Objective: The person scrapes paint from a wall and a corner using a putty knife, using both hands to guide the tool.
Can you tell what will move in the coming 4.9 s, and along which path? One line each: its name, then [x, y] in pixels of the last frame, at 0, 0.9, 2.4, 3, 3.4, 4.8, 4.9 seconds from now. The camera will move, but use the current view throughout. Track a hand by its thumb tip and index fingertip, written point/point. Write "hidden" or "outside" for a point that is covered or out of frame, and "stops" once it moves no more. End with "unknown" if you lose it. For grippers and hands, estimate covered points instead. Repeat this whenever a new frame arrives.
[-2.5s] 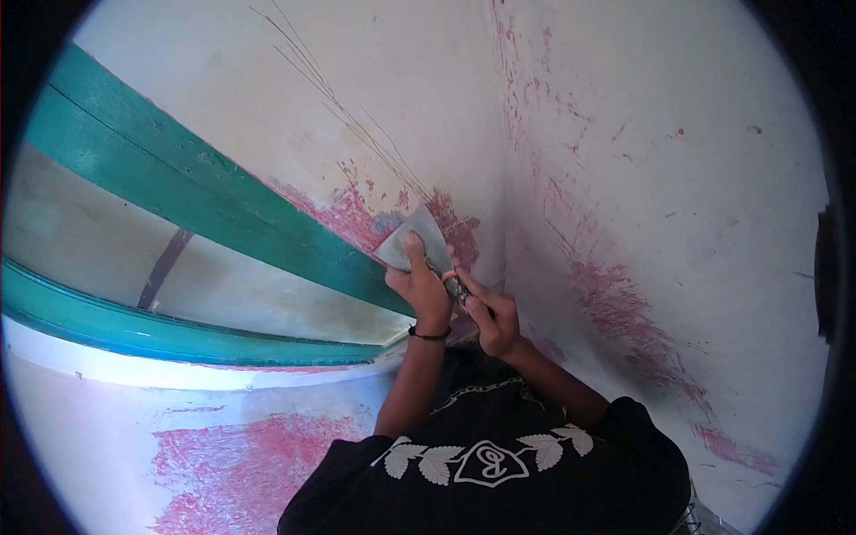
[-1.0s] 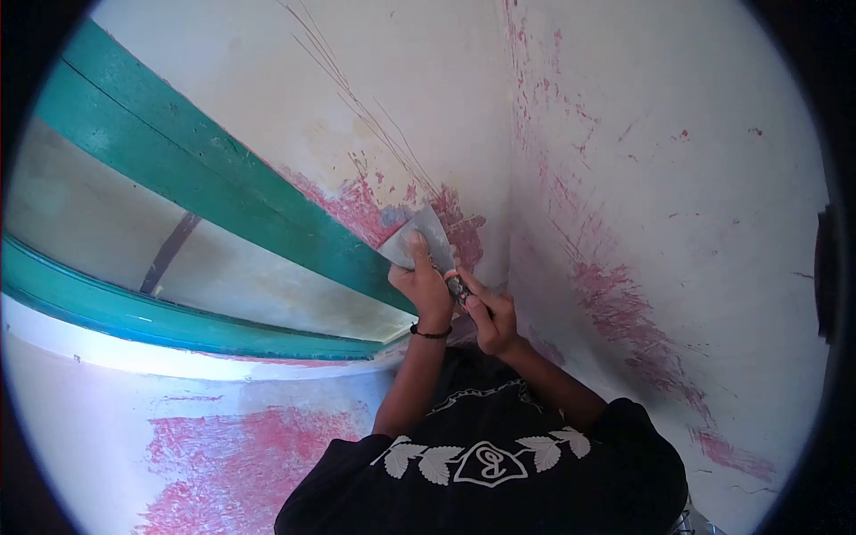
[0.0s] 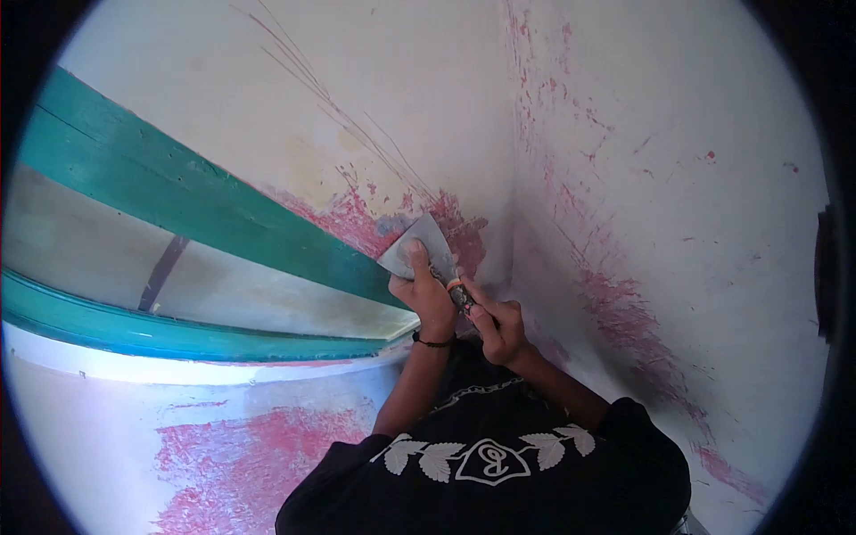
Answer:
metal putty knife with black handle: [437, 265] [433, 268] [427, 257] [426, 246] [429, 258] [434, 271] [431, 272]
left hand: [413, 242]/[423, 240] [409, 245]/[421, 246] [402, 232]/[417, 233] [403, 227]/[418, 230] [406, 239]/[418, 238] [411, 251]/[418, 248] [407, 250]/[417, 247]

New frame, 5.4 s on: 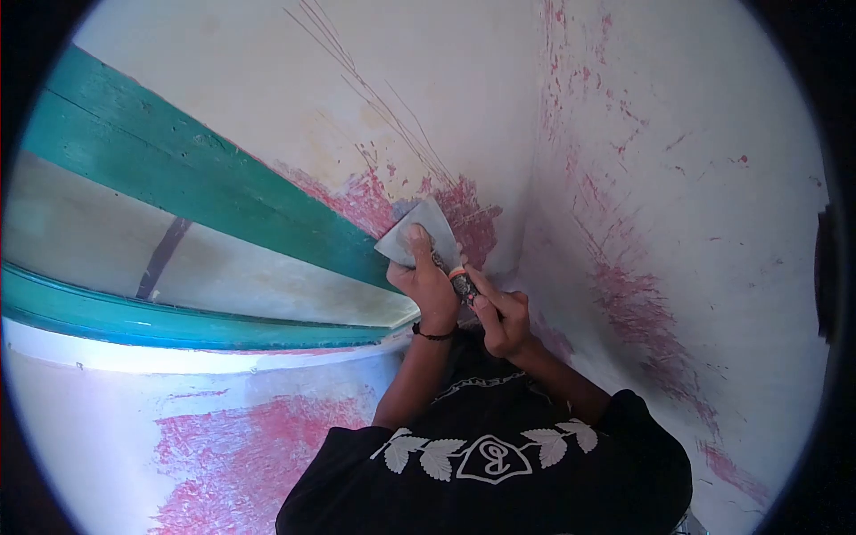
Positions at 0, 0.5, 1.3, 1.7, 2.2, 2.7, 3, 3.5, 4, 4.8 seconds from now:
metal putty knife with black handle: [440, 253] [440, 255] [434, 247] [437, 253] [435, 256] [432, 262] [449, 260] [515, 287] [521, 289] [431, 262]
left hand: [416, 230]/[430, 229] [412, 228]/[427, 230] [409, 226]/[425, 229] [407, 227]/[424, 228] [406, 228]/[423, 228] [400, 227]/[413, 222] [419, 239]/[435, 236] [496, 281]/[526, 285] [492, 278]/[525, 285] [408, 234]/[428, 229]
right hand: [484, 298]/[472, 268] [484, 295]/[472, 264] [481, 290]/[468, 256] [482, 296]/[469, 264] [481, 301]/[467, 269] [474, 309]/[462, 274] [487, 305]/[480, 272] [527, 318]/[538, 298] [524, 323]/[537, 304] [459, 307]/[461, 272]

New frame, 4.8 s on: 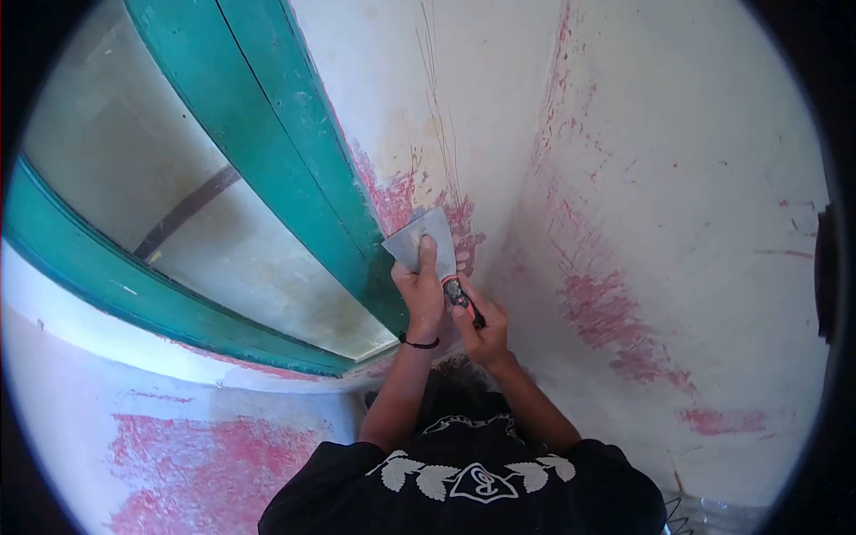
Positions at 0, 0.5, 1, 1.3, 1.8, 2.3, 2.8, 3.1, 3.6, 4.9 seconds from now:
metal putty knife with black handle: [440, 263] [440, 250] [440, 248] [436, 241] [434, 249] [435, 240] [433, 234] [435, 234] [433, 250] [433, 253]
left hand: [425, 236]/[439, 236] [423, 224]/[436, 224] [419, 222]/[438, 225] [419, 214]/[436, 220] [418, 224]/[432, 226] [414, 212]/[433, 213] [416, 205]/[434, 206] [418, 203]/[435, 203] [416, 220]/[434, 221] [420, 218]/[432, 223]
right hand: [460, 306]/[463, 275] [461, 294]/[465, 265] [459, 293]/[463, 263] [455, 287]/[461, 256] [457, 296]/[460, 264] [458, 292]/[461, 260] [458, 287]/[458, 253] [461, 288]/[461, 256] [461, 298]/[458, 266] [462, 301]/[452, 269]

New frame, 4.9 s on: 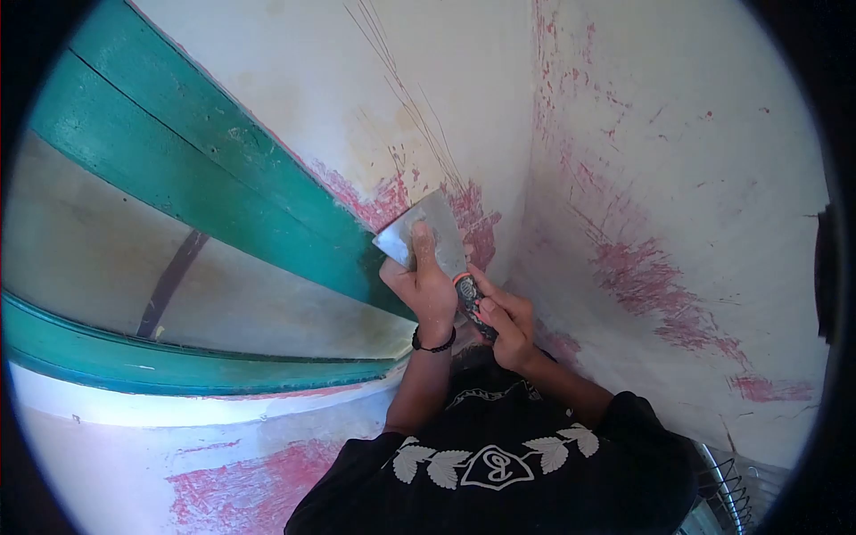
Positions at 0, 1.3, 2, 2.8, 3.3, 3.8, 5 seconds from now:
metal putty knife with black handle: [444, 257] [447, 232] [445, 261] [444, 256] [443, 226] [442, 246] [445, 242]
left hand: [420, 223]/[436, 222] [417, 204]/[435, 199] [422, 233]/[440, 230] [419, 223]/[434, 222] [416, 198]/[429, 195] [418, 218]/[437, 216] [421, 220]/[437, 220]
right hand: [487, 303]/[470, 268] [498, 277]/[478, 243] [494, 302]/[475, 269] [486, 301]/[473, 265] [491, 276]/[473, 241] [487, 288]/[471, 258] [489, 283]/[473, 251]

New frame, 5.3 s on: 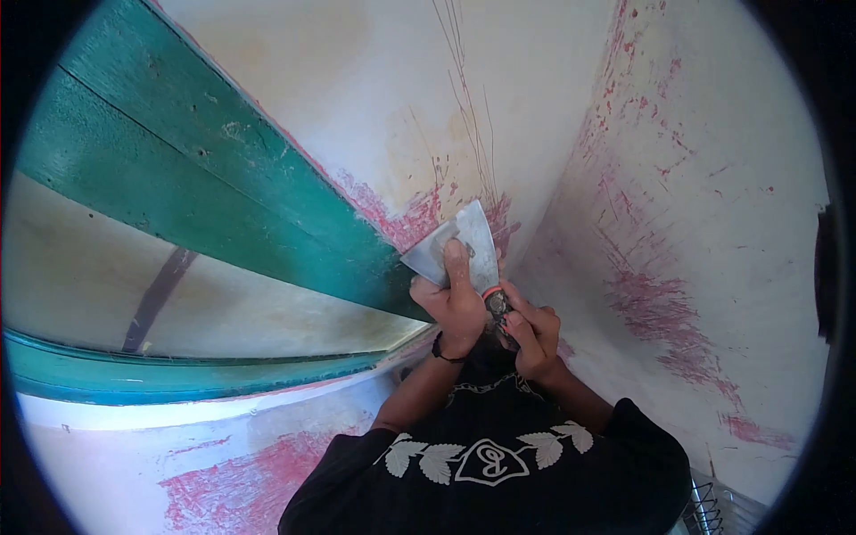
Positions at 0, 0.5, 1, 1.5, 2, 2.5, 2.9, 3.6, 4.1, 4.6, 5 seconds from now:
left hand: [453, 243]/[470, 241] [451, 248]/[466, 241] [450, 252]/[469, 250] [447, 244]/[464, 242] [441, 234]/[454, 231] [442, 241]/[454, 235] [443, 237]/[455, 231] [449, 249]/[466, 248] [449, 249]/[466, 244] [453, 245]/[470, 241] [453, 236]/[468, 235]

